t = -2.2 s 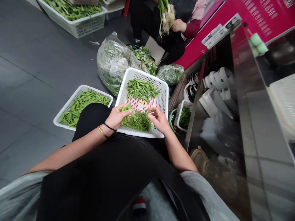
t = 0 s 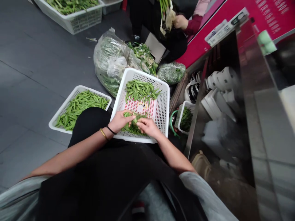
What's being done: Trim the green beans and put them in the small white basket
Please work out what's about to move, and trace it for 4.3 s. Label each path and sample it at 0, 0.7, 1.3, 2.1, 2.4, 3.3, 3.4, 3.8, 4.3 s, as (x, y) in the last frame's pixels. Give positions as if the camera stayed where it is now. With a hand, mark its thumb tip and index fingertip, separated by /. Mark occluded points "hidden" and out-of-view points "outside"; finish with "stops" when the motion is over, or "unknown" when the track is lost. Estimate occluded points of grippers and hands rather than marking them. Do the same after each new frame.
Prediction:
handful of green beans: (129, 117) (124, 135) (133, 129) (128, 119) (127, 135) (123, 124) (130, 132) (112, 117) (119, 123)
left hand: (137, 116)/(134, 115) (137, 132)/(137, 129) (140, 133)/(140, 131) (137, 119)/(134, 118) (138, 133)/(136, 131) (136, 129)/(133, 127) (139, 139)/(136, 136) (122, 110)/(119, 112) (129, 117)/(127, 118)
right hand: (138, 122)/(140, 126) (159, 120)/(156, 121) (145, 127)/(143, 132) (141, 125)/(142, 127) (140, 130)/(140, 128) (142, 127)/(143, 131) (141, 129)/(143, 133) (143, 121)/(145, 120) (142, 102)/(143, 104)

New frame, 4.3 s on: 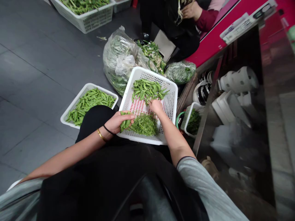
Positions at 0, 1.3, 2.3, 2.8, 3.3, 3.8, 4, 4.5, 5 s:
handful of green beans: (125, 122) (130, 138) (117, 123) hidden hidden hidden hidden hidden hidden
handful of green beans: hidden hidden hidden hidden hidden (137, 135) (139, 139) (138, 142) (132, 110)
left hand: (136, 117)/(133, 118) (139, 138)/(141, 135) (128, 121)/(129, 120) unknown
right hand: (149, 102)/(150, 103) (158, 128)/(157, 121) (130, 121)/(131, 123) (154, 120)/(154, 119) (147, 105)/(148, 108) (140, 137)/(140, 136) (139, 148)/(142, 152) (154, 135)/(154, 131) (149, 122)/(148, 122)

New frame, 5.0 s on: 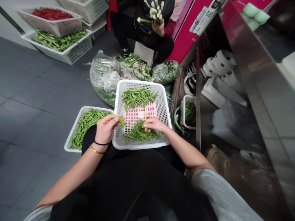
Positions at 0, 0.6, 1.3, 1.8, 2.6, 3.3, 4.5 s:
handful of green beans: (121, 122) (127, 121) (131, 127) (123, 122) (132, 132) (134, 138) (133, 130)
left hand: (120, 120)/(122, 118) (135, 118)/(134, 120) (140, 130)/(136, 131) (132, 122)/(128, 126) (139, 131)/(134, 132) (142, 142)/(138, 144) (138, 126)/(135, 128)
right hand: (143, 128)/(143, 128) (142, 115)/(143, 116) (146, 125)/(145, 124) (143, 105)/(146, 106) (137, 138)/(138, 139) (140, 136)/(142, 139) (137, 135)/(139, 135)

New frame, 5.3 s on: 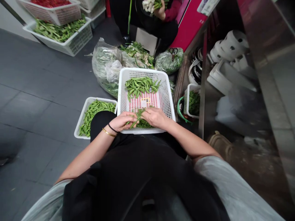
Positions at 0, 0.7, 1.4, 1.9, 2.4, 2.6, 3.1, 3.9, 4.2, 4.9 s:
handful of green beans: (132, 122) (117, 113) (128, 112) (134, 126) (136, 122) (130, 114) (127, 113) (127, 116) (126, 115) (136, 118)
left hand: (139, 120)/(137, 123) (119, 105)/(120, 105) (136, 107)/(133, 109) (140, 126)/(143, 125) (141, 126)/(137, 124) (139, 110)/(138, 114) (134, 111)/(132, 111) (134, 113)/(134, 113) (135, 113)/(135, 114) (142, 115)/(142, 115)
right hand: (143, 117)/(145, 116) (137, 115)/(142, 115) (137, 115)/(141, 118) (147, 124)/(147, 128) (140, 124)/(143, 126) (141, 107)/(139, 113) (149, 78)/(152, 80) (144, 101)/(147, 101) (146, 105)/(148, 106) (141, 109)/(142, 112)

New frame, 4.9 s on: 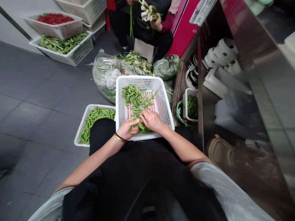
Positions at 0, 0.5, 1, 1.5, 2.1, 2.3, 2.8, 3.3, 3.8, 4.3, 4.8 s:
handful of green beans: (135, 125) (126, 116) (134, 129) (130, 123) (126, 122) (129, 124) (133, 127) (133, 126) (125, 119) (125, 122) (121, 122)
left hand: (141, 121)/(141, 121) (134, 116)/(132, 116) (137, 131)/(136, 125) (137, 127)/(134, 126) (136, 119)/(132, 121) (136, 121)/(133, 123) (139, 122)/(138, 124) (140, 121)/(139, 123) (134, 120)/(131, 118) (132, 117)/(130, 120) (127, 120)/(126, 119)
right hand: (140, 116)/(141, 118) (141, 119)/(141, 119) (139, 127)/(143, 130) (140, 107)/(145, 107) (141, 125)/(144, 126) (137, 131)/(141, 131) (140, 119)/(143, 122) (140, 120)/(142, 122) (140, 125)/(141, 126) (143, 120)/(143, 123) (132, 113)/(135, 111)

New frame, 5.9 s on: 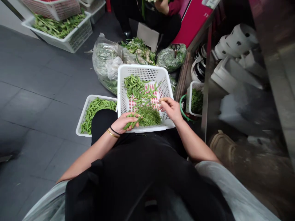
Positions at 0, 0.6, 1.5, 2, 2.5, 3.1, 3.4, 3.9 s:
handful of green beans: (131, 122) (124, 110) (133, 119) (130, 120) (129, 122) (131, 122) (129, 130) (117, 110)
left hand: (139, 119)/(140, 117) (129, 107)/(129, 109) (142, 118)/(140, 115) (138, 117)/(134, 115) (138, 122)/(138, 120) (141, 122)/(139, 121) (135, 133)/(136, 134) (118, 101)/(120, 104)
right hand: (160, 103)/(157, 102) (145, 114)/(144, 119) (139, 113)/(140, 113) (140, 124)/(143, 122) (158, 105)/(155, 111) (142, 114)/(144, 122) (139, 133)/(140, 135) (148, 120)/(148, 117)

